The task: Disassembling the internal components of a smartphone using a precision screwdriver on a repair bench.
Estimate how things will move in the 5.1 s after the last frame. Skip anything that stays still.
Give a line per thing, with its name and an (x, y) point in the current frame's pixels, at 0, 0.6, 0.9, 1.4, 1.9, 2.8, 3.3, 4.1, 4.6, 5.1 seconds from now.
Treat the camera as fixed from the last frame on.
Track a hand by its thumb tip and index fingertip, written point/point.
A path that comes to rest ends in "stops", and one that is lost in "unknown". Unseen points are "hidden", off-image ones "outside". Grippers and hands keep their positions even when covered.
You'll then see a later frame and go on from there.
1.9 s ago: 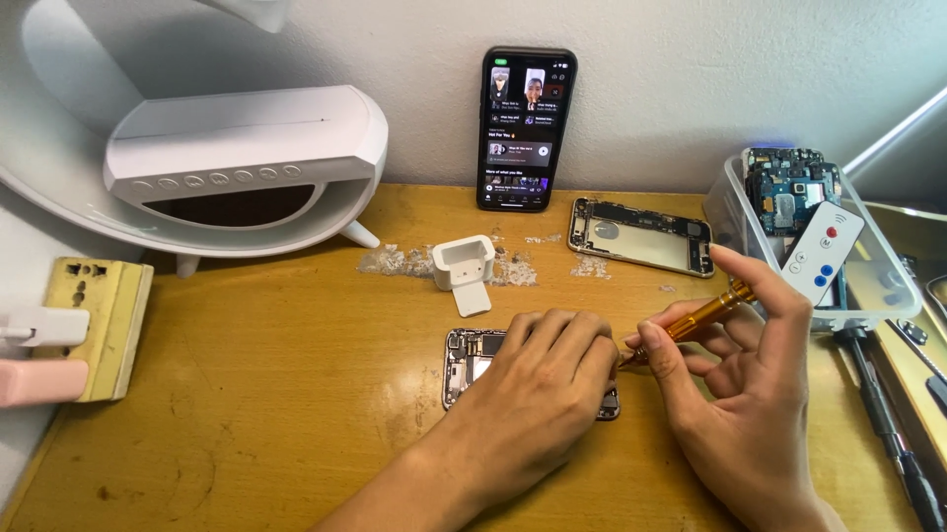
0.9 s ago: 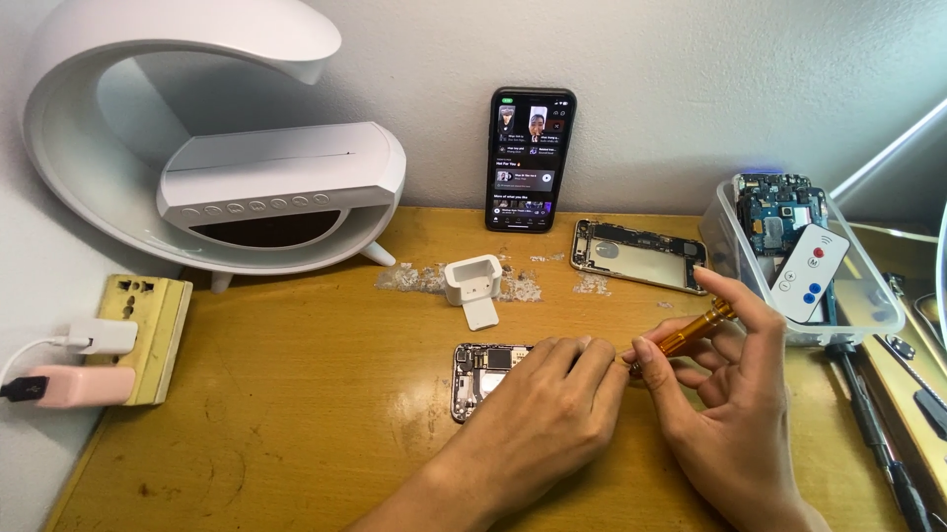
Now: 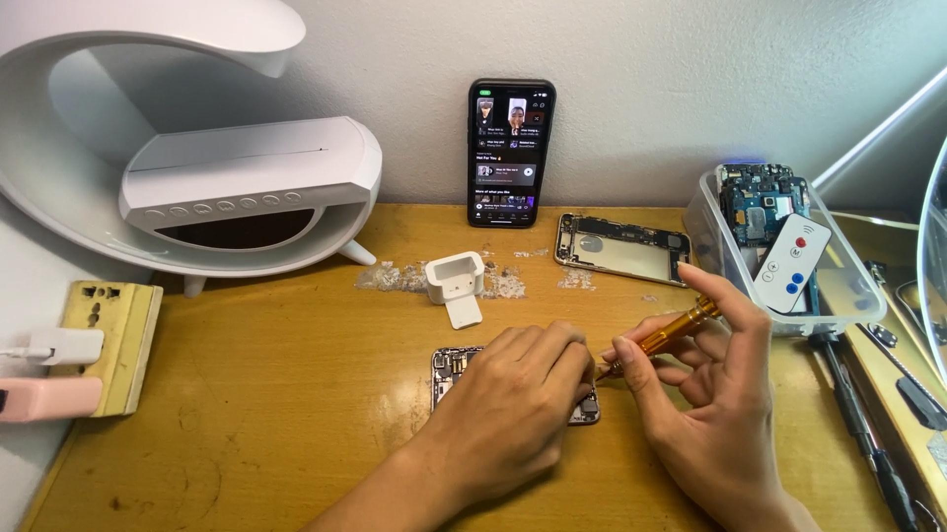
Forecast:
gold precision screwdriver: (666, 334) (654, 343) (653, 345) (639, 353) (623, 360) (614, 363) (662, 349) (788, 302) (791, 295) (783, 297)
left hand: (580, 387)/(578, 379) (551, 386)/(572, 381) (553, 385)/(570, 380) (547, 389)/(570, 371) (546, 387)/(567, 373) (541, 388)/(569, 368) (573, 397)/(592, 358) (638, 382)/(616, 389) (672, 361)/(650, 371) (657, 362)/(644, 378)
right hand: (618, 357)/(682, 274) (611, 363)/(672, 285) (610, 365)/(672, 287) (598, 372)/(657, 297) (591, 386)/(628, 315) (591, 384)/(611, 324) (621, 361)/(677, 300) (730, 295)/(842, 242) (739, 288)/(841, 231) (728, 295)/(825, 230)

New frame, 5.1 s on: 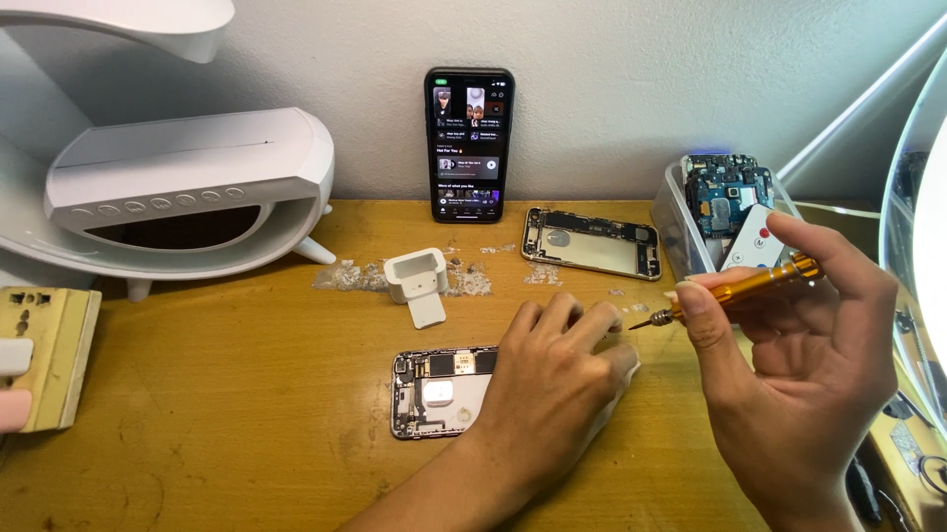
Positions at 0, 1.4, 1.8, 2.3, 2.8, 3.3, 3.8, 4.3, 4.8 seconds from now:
gold precision screwdriver: (735, 291) (663, 334) (622, 350) (606, 359) (565, 390) (574, 373) (573, 374) (570, 369) (614, 349)
left hand: (618, 359)/(606, 376) (599, 447)/(555, 351) (574, 436)/(534, 341) (562, 424)/(534, 353) (561, 430)/(533, 359) (557, 423)/(535, 350) (558, 424)/(537, 345) (559, 422)/(536, 349) (564, 428)/(535, 355)
right hand: (683, 290)/(775, 221) (623, 334)/(714, 266) (580, 362)/(638, 297) (567, 369)/(613, 305) (538, 389)/(543, 356) (548, 386)/(557, 327) (541, 400)/(550, 323) (555, 396)/(550, 322) (575, 380)/(618, 280)

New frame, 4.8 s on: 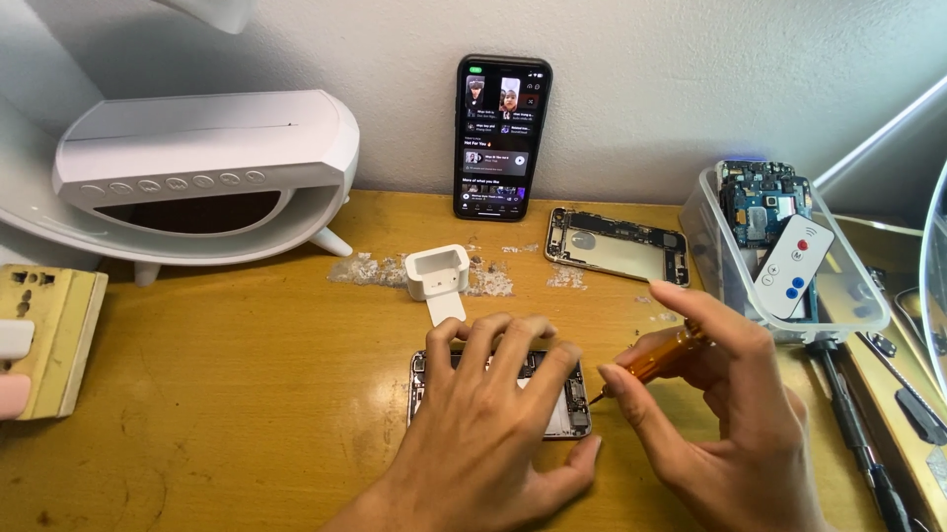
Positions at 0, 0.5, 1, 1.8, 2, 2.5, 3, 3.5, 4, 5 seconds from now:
gold precision screwdriver: (654, 361) (673, 348) (784, 310) (712, 339) (637, 382) (628, 388) (599, 396) (600, 390) (599, 388) (665, 343)
left hand: (594, 442)/(565, 363) (587, 409)/(576, 397) (657, 398)/(643, 385) (611, 451)/(570, 351) (588, 436)/(556, 346) (580, 439)/(560, 356) (581, 442)/(562, 356) (582, 440)/(563, 355) (577, 439)/(560, 356) (591, 442)/(564, 356)
right hand: (608, 391)/(663, 288) (620, 365)/(687, 282) (726, 304)/(833, 241) (654, 344)/(739, 274) (585, 393)/(646, 324) (573, 393)/(637, 336) (560, 410)/(579, 348) (579, 411)/(578, 342) (563, 416)/(584, 324) (622, 376)/(667, 278)

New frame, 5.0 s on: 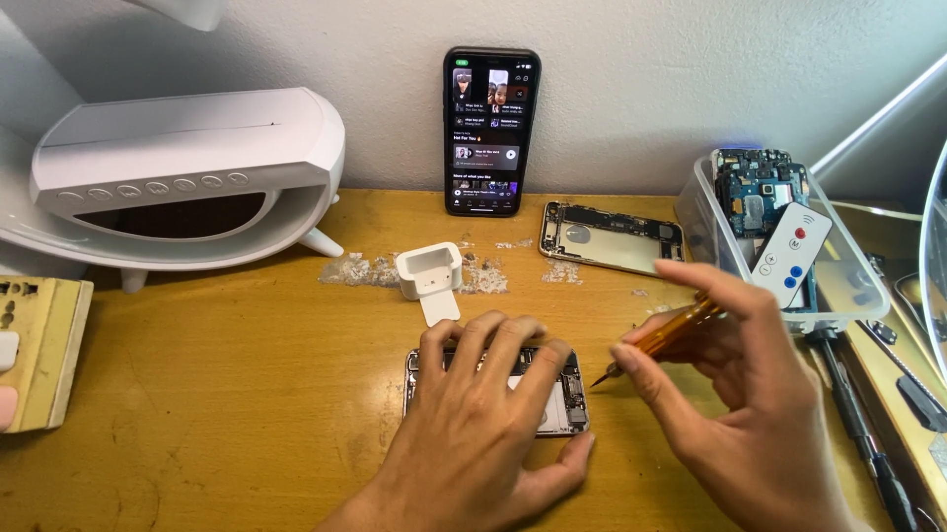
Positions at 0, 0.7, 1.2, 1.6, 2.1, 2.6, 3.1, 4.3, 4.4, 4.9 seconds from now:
gold precision screwdriver: (661, 338) (678, 320) (677, 321) (677, 320) (721, 307) (710, 308) (724, 309) (722, 312) (717, 316) (634, 377)
left hand: (588, 440)/(559, 353) (602, 467)/(604, 369) (595, 471)/(597, 381) (595, 471)/(599, 383) (594, 469)/(601, 368) (651, 502)/(637, 370) (659, 502)/(639, 367) (634, 483)/(631, 400) (632, 478)/(602, 388) (591, 449)/(556, 361)
right hand: (618, 372)/(662, 272) (634, 347)/(675, 253) (635, 342)/(677, 254) (634, 342)/(676, 253) (667, 320)/(739, 238) (659, 324)/(726, 242) (672, 323)/(745, 241) (670, 322)/(743, 244) (664, 325)/(745, 248) (587, 390)/(631, 314)

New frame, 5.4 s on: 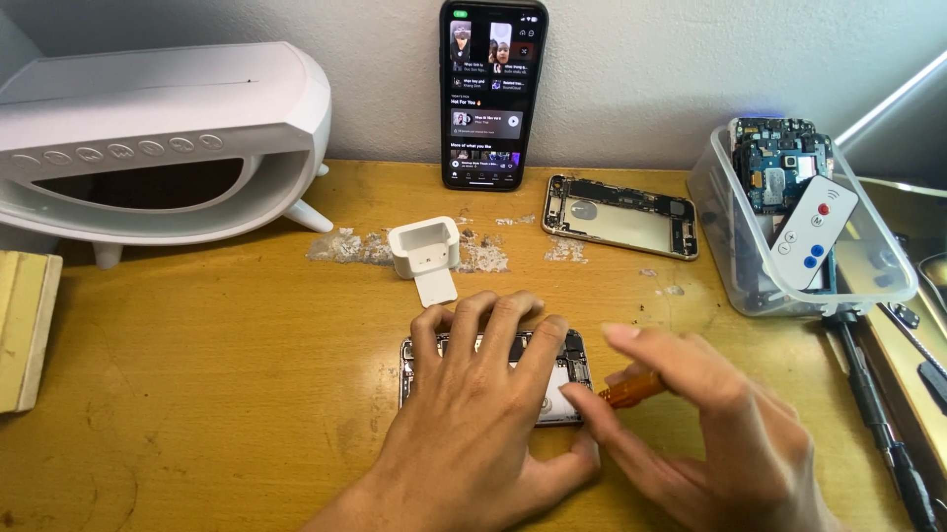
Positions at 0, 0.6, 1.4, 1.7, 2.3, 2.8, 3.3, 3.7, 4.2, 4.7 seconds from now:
gold precision screwdriver: (630, 390) (607, 403) (632, 398) (632, 395) (625, 384) (617, 387) (648, 368) (688, 316) stops
left hand: (589, 434)/(560, 334) (612, 448)/(557, 338) (604, 439)/(558, 341) (604, 435)/(562, 344) (596, 440)/(564, 351) (597, 436)/(564, 342) (604, 438)/(565, 342) (605, 451)/(589, 368) (604, 464)/(600, 382) (606, 462)/(606, 391)
right hand: (567, 392)/(625, 335) (565, 400)/(595, 368) (595, 393)/(619, 361) (596, 395)/(615, 356) (591, 414)/(594, 326) (594, 415)/(581, 332) (595, 404)/(625, 300) (645, 344)/(683, 242) stops

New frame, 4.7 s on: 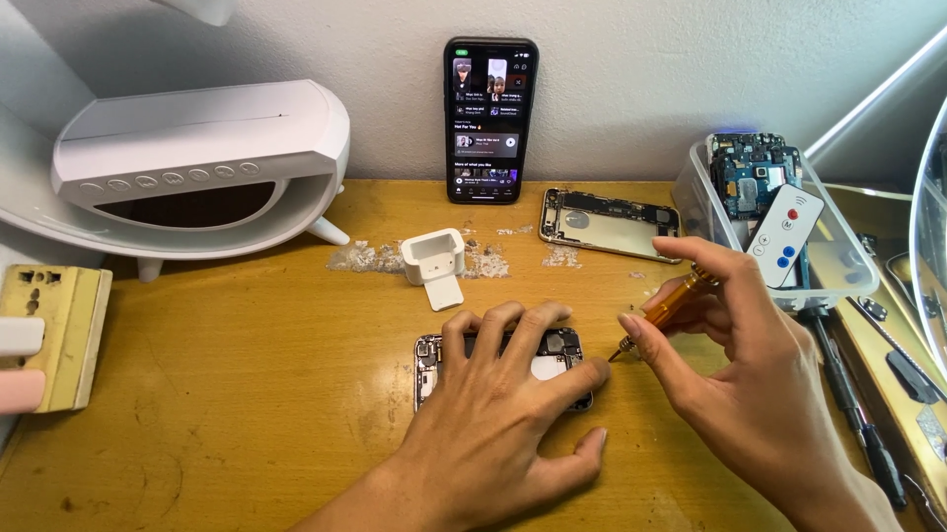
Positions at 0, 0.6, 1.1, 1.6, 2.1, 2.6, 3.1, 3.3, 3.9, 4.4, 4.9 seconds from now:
gold precision screwdriver: (666, 309) (712, 288) (725, 285) (715, 287) (711, 290) (647, 325) (651, 348) (656, 347) (770, 270) (616, 320) (606, 296)
left hand: (598, 441)/(597, 379) (599, 439)/(616, 364) (596, 439)/(606, 371) (597, 442)/(620, 368) (596, 441)/(627, 368) (606, 377)/(588, 341) (585, 371)/(569, 370) (591, 373)/(570, 372) (502, 316)/(490, 269) (424, 285)/(421, 243) (435, 297)/(436, 242)
right hand: (629, 332)/(658, 247) (664, 306)/(717, 218) (677, 300)/(733, 215) (670, 303)/(722, 217) (665, 304)/(717, 219) (609, 354)/(648, 260) (599, 360)/(641, 288) (596, 365)/(655, 288) (735, 288)/(687, 267) (546, 412)/(551, 325) (542, 438)/(557, 350)

